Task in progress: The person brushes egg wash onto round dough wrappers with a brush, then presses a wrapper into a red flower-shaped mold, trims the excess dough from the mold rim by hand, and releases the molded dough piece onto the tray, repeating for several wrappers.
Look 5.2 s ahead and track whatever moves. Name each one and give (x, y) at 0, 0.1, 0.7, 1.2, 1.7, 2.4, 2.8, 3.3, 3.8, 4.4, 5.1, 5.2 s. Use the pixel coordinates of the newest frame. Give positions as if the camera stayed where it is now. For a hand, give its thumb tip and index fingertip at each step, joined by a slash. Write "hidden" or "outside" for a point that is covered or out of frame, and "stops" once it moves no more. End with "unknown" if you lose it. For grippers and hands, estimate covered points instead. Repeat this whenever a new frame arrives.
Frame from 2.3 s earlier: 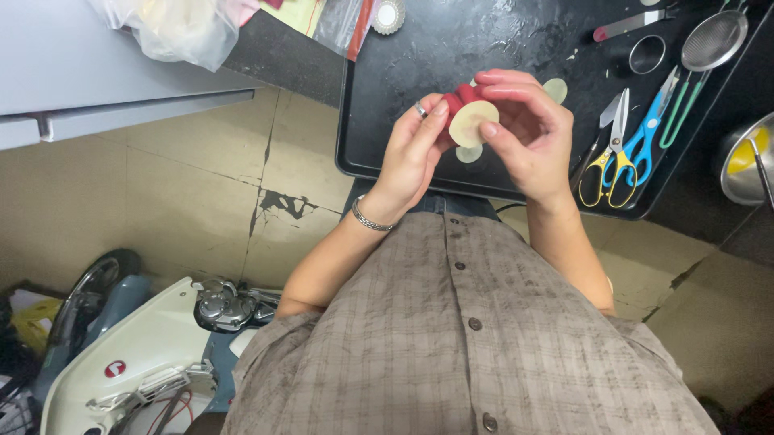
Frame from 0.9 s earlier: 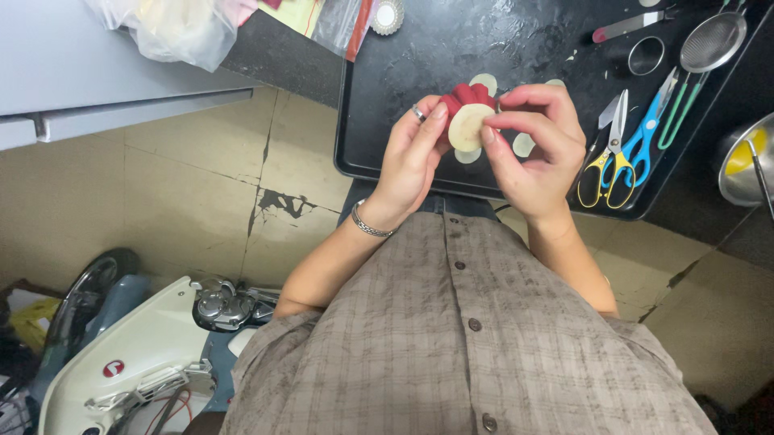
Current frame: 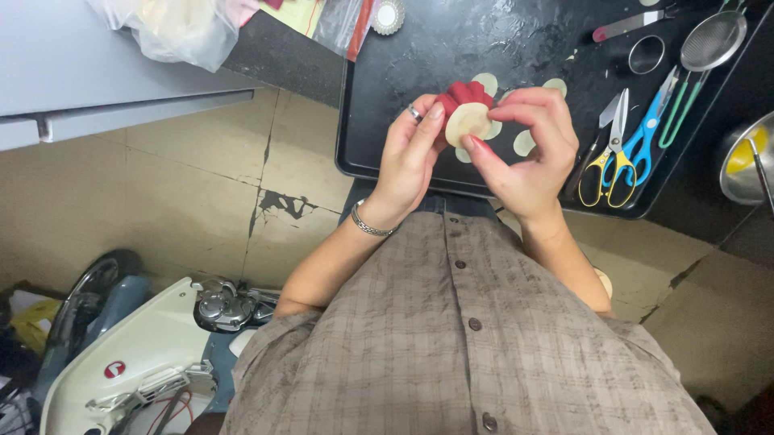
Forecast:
left hand: (434, 110)/(454, 106) (434, 108)/(455, 106) (431, 103)/(451, 100) (438, 106)/(457, 106) (436, 108)/(457, 108) (434, 107)/(456, 107) (435, 109)/(454, 109) (436, 105)/(455, 105) (470, 131)/(465, 111) (462, 130)/(461, 114) stops
right hand: (464, 135)/(496, 116) (474, 130)/(496, 114) (545, 80)/(547, 84) (498, 117)/(503, 121) (497, 124)/(504, 118) (498, 134)/(499, 122) (498, 134)/(501, 128) (495, 139)/(497, 131) (493, 136)/(495, 124) (496, 134)/(495, 128) (499, 121)/(512, 104) (496, 118)/(513, 101)

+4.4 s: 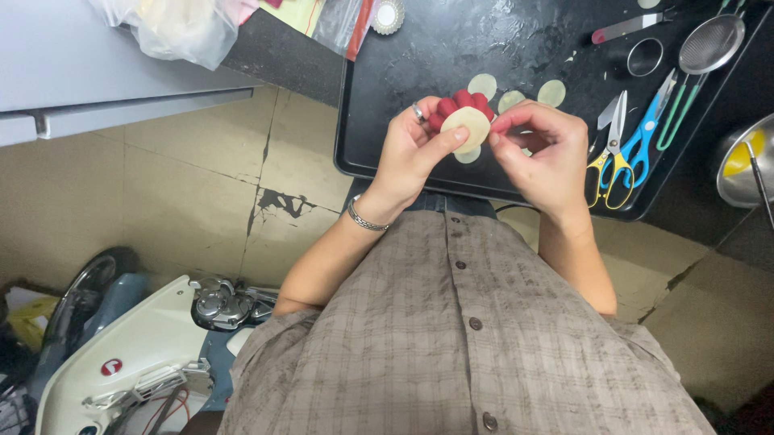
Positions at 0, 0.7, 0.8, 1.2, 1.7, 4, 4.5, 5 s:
stack of red flower-shaped molds: (461, 111) (460, 108) (461, 106) (468, 106) (472, 107) (408, 94) (439, 94) (455, 115)
round dough wrapper: (464, 128) (465, 127) (468, 125) (472, 123) (476, 125) (413, 108) (441, 102) hidden
left hand: (461, 130)/(460, 114) (461, 129)/(458, 111) (457, 127)/(458, 111) (439, 112)/(460, 106) (444, 110)/(463, 106) (373, 98)/(402, 83) (412, 100)/(436, 90) (459, 156)/(454, 117)
right hand: (494, 135)/(494, 129) (498, 122)/(511, 105) (495, 119)/(511, 102) (475, 121)/(497, 103) (484, 125)/(504, 104) unknown

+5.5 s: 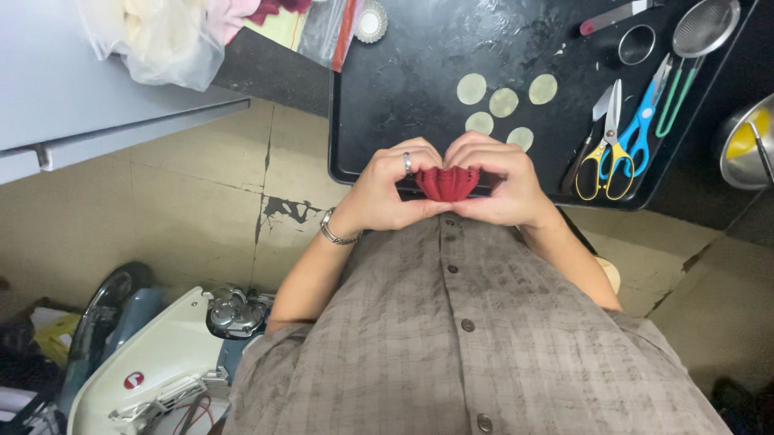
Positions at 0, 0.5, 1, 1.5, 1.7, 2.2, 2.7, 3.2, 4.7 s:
stack of red flower-shaped molds: (447, 178) (422, 127) (431, 110) (465, 105) (465, 106) (465, 106) (471, 109) (471, 109) (456, 95)
red flower-shaped mold: (447, 187) (423, 129) (432, 108) (467, 103) (466, 103) (467, 102) (472, 105) (472, 107) (456, 91)
round dough wrapper: (543, 89) (543, 89) (541, 93) (473, 127) (470, 129) (472, 130) (478, 134) (475, 137) (459, 117)
left hand: (445, 209)/(433, 183) (430, 146)/(418, 133) (411, 108)/(420, 110) (433, 109)/(449, 109) (432, 109)/(447, 112) (431, 110)/(450, 110) (437, 115)/(453, 113) (436, 115)/(453, 114) (421, 103)/(437, 107)
right hand: (450, 208)/(458, 183) (532, 94)/(553, 83) (541, 94)/(545, 95) (492, 118)/(492, 119) (493, 121)/(495, 123) (493, 122)/(504, 104) (470, 132)/(495, 89) (471, 133)/(493, 90) (471, 136)/(478, 126)

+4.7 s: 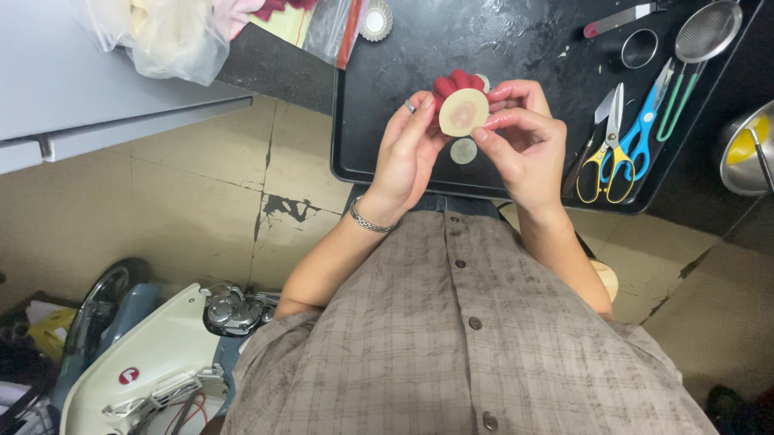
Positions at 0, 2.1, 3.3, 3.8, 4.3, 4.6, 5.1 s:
stack of red flower-shaped molds: (460, 94) (421, 89) (469, 171) (412, 129) (417, 107) (432, 99) (461, 99)
red flower-shaped mold: (460, 91) (421, 85) hidden hidden hidden hidden hidden
round dough wrapper: (463, 112) (428, 108) hidden hidden hidden hidden hidden
red flower-shaped mold: hidden hidden (471, 184) (413, 130) (418, 105) (435, 95) (462, 95)
round dough wrapper: (505, 102) (505, 102) (505, 102) (505, 102) (503, 104) (455, 146) (463, 118)
left hand: (424, 101)/(439, 106) (403, 108)/(410, 98) (466, 207)/(462, 158) (421, 149)/(412, 125) (419, 116)/(412, 100) (408, 90)/(423, 87) (430, 100)/(446, 98)

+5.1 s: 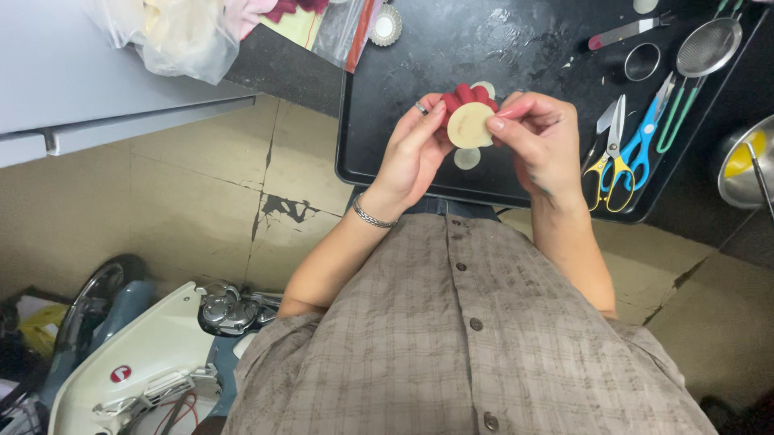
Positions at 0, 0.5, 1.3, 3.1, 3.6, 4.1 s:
stack of red flower-shaped molds: (467, 105) (468, 108) (469, 110) (453, 108) (402, 114) (406, 99)
red flower-shaped mold: (468, 101) (470, 105) (470, 107) (454, 103) (402, 109) (405, 92)
round dough wrapper: (470, 124) (475, 130) (474, 132) (454, 127) (399, 129) (402, 110)
left hand: (437, 105)/(452, 104) (439, 111)/(454, 104) (438, 113)/(452, 107) (420, 106)/(436, 105) (373, 118)/(386, 116) (377, 100)/(389, 99)
right hand: (491, 123)/(497, 122) (483, 128)/(513, 87) (474, 135)/(499, 86) (505, 84)/(512, 70) unknown

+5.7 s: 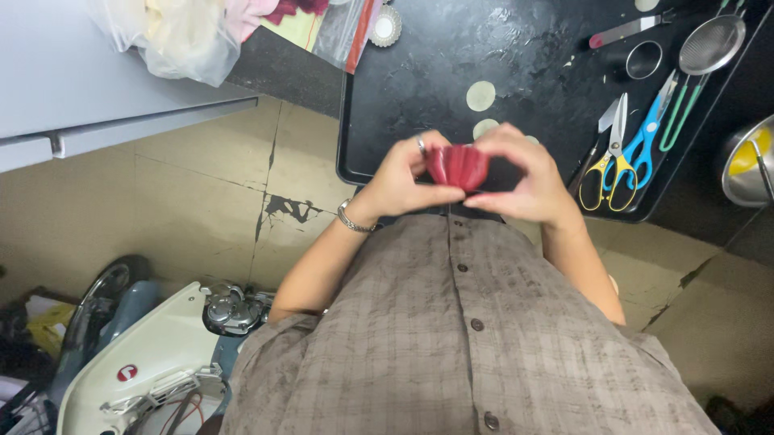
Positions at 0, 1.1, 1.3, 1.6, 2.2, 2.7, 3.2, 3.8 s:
stack of red flower-shaped molds: (457, 161) (399, 109) stops
red flower-shaped mold: (458, 169) (399, 109) stops
round dough wrapper: (480, 95) (477, 99) (457, 127) (474, 118) (493, 123) (503, 142) stops
red flower-shaped mold: hidden hidden outside (481, 94) (491, 99) (501, 118) (493, 110) (498, 112)
right hand: (475, 194)/(485, 158) (486, 104)/(491, 88) (471, 135)/(476, 122) (491, 130)/(517, 113) (515, 124)/(550, 106) (502, 136)/(534, 103) (510, 152)/(528, 123) (520, 144)/(529, 138)

